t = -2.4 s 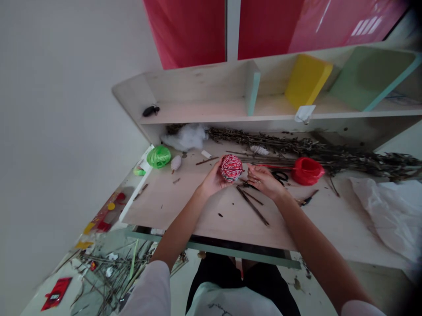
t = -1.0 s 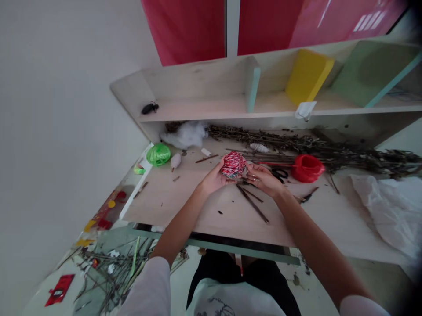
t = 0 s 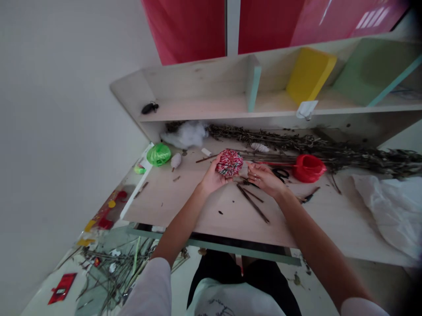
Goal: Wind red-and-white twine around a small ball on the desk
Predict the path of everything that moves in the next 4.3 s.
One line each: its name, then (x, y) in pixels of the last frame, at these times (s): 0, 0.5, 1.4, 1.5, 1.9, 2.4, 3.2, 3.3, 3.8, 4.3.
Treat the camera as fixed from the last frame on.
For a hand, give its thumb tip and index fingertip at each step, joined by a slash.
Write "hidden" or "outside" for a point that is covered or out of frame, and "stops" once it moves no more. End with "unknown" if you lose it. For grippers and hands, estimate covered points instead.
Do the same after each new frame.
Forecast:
red, white and green twine ball: (229, 163) (230, 162) (230, 163) (230, 162) (230, 163) (229, 163) (231, 168) (231, 168) (235, 168) (237, 168)
left hand: (221, 156)/(235, 158) (218, 156)/(234, 159) (217, 155)/(235, 161) (217, 155)/(235, 161) (217, 155)/(235, 162) (216, 153)/(236, 158) (223, 157)/(240, 164) (223, 159)/(240, 164) (220, 158)/(241, 167) (227, 161)/(238, 162)

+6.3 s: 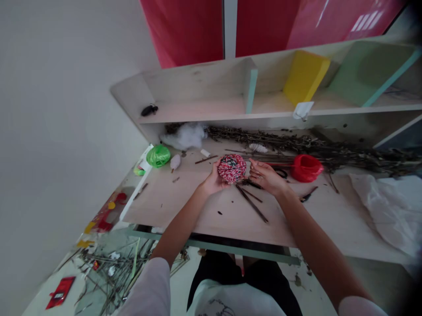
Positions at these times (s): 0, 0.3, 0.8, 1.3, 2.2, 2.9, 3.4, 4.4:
left hand: (219, 159)/(236, 165) (220, 159)/(235, 164) (223, 159)/(236, 165) (221, 157)/(236, 163) (220, 157)/(237, 164) (218, 157)/(239, 167) (227, 157)/(231, 164) (231, 162)/(235, 162)

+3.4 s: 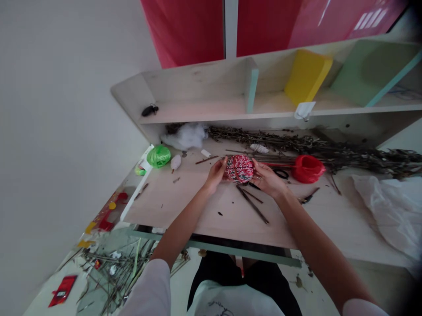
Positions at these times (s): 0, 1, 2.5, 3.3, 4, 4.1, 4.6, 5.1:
red, white and green twine ball: (240, 169) (234, 168) (231, 166) (232, 166) (230, 166) (230, 165) (224, 163) (225, 162)
left hand: (227, 158)/(231, 164) (232, 163)/(235, 162) (226, 160)/(237, 164) (223, 159)/(236, 162) (220, 159)/(235, 161) (220, 159)/(234, 160) (213, 156)/(230, 157) (210, 155)/(230, 157)
right hand: (253, 164)/(250, 162) (249, 167)/(252, 171) (248, 168)/(251, 171) (249, 167)/(253, 174) (249, 167)/(254, 174) (249, 167)/(253, 174) (252, 165)/(250, 167) (252, 165)/(250, 166)

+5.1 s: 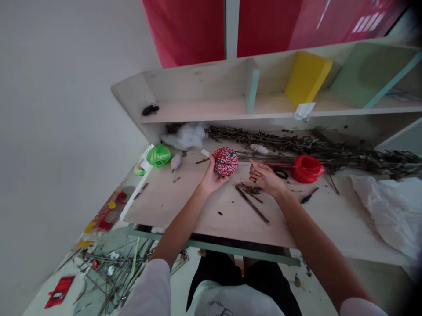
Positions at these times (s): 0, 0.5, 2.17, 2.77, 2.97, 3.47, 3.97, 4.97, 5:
red, white and green twine ball: (226, 162) (227, 163) (229, 164) (229, 163) (231, 162) stops
left hand: (211, 154)/(230, 156) (216, 155)/(233, 157) (217, 155)/(235, 158) (223, 159)/(234, 160) (224, 160)/(237, 162) (223, 159)/(236, 160) (219, 156)/(235, 159) (221, 157)/(238, 164) (220, 157)/(238, 164)

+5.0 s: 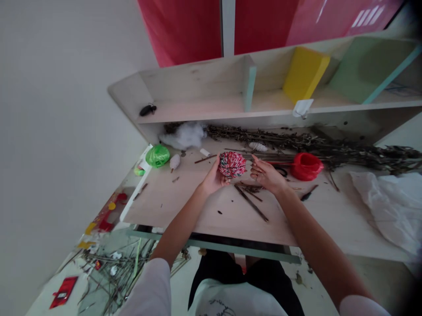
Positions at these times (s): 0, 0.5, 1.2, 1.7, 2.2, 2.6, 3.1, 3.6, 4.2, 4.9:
left hand: (219, 156)/(236, 163) (218, 156)/(235, 161) (219, 157)/(238, 163) (218, 155)/(236, 162) (217, 156)/(234, 161) (218, 156)/(236, 162) (216, 156)/(232, 162) (217, 154)/(233, 159) (213, 155)/(232, 162) (208, 156)/(233, 160)

